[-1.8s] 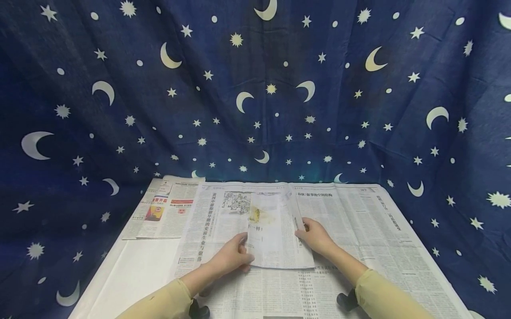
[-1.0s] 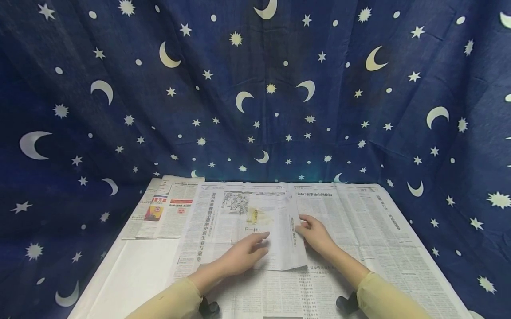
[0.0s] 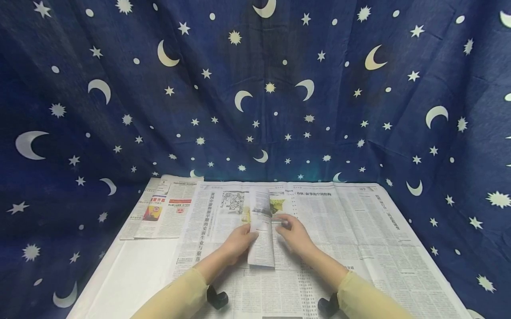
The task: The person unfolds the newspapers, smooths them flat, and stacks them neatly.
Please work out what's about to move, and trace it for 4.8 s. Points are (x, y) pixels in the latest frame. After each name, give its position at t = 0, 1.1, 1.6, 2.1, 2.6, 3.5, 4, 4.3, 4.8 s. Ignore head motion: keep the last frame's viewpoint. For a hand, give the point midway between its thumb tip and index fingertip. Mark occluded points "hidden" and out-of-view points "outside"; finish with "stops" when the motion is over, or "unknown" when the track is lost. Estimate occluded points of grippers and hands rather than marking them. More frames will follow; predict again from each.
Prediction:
white newspaper with yellow-green pictures: (263, 227) (262, 220) (263, 222) (264, 223) (265, 224) (266, 201) (265, 238) (263, 244) (262, 245)
left hand: (261, 232) (223, 216) (208, 221) (212, 225) (213, 230) (200, 215) (199, 241) (198, 252) (200, 237)
right hand: (279, 222) (309, 211) (319, 213) (317, 218) (315, 221) (328, 209) (332, 246) (336, 267) (291, 252)

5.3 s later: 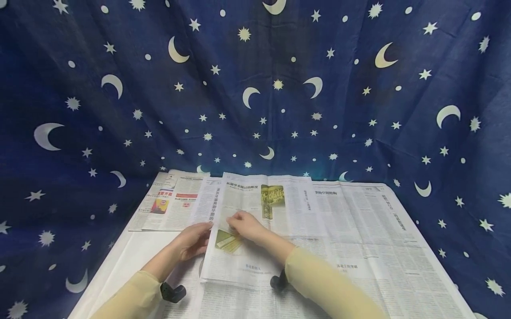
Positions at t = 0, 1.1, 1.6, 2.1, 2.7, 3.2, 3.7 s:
white newspaper with yellow-green pictures: (270, 232) (273, 236) (273, 236) (273, 236) (274, 237) (274, 236) (254, 236)
left hand: (215, 227) (225, 232) (223, 231) (224, 229) (223, 230) (223, 232) (214, 233)
right hand: (230, 223) (223, 230) (225, 229) (226, 226) (224, 227) (226, 229) (253, 209)

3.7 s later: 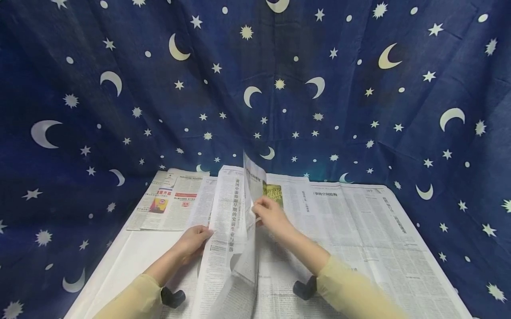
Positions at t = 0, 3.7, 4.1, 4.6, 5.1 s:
white newspaper with yellow-green pictures: (254, 237) (302, 242) stops
left hand: (213, 234) (196, 228) (260, 249) (255, 251) (234, 246)
right hand: (253, 210) (397, 229) (291, 247) (301, 251) (335, 251)

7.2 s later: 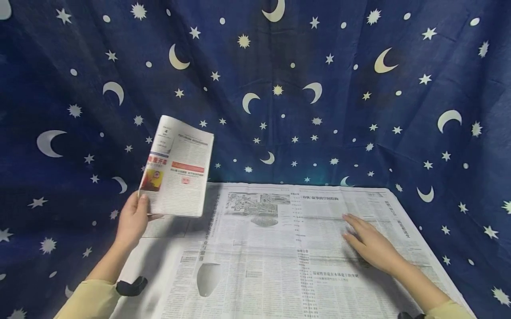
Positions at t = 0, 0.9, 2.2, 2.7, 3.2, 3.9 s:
newspaper with red-orange page: (176, 168) (268, 220) (268, 222) (270, 224) (267, 215) (271, 222)
left hand: (148, 194) (248, 231) (269, 232) (260, 236) (235, 223) (223, 229)
right hand: (345, 226) (294, 214) (272, 226) (278, 227) (305, 222) (324, 223)

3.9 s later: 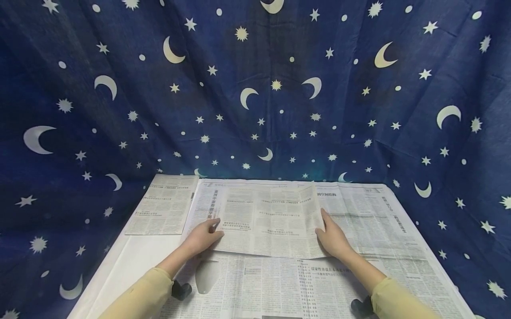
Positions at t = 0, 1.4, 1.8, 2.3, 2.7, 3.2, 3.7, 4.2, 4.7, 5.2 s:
newspaper with red-orange page: (270, 220) (265, 231) (267, 243) stops
right hand: (323, 220) (326, 229) (334, 250) (307, 256) (297, 257) (239, 235) (221, 228) (222, 222) stops

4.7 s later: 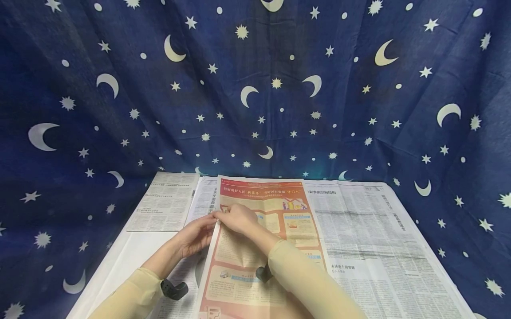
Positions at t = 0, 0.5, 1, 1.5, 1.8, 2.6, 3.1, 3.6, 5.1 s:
newspaper with red-orange page: (267, 243) (267, 243) (267, 243) (269, 243) (268, 243) (267, 243) (268, 243) (268, 243) (280, 237)
left hand: (221, 218) (220, 220) (218, 228) (221, 227) (221, 229) (219, 228) (219, 228) (218, 234) (174, 220)
right hand: (221, 219) (223, 221) (223, 240) (220, 229) (220, 227) (222, 229) (221, 229) (222, 233) (390, 225)

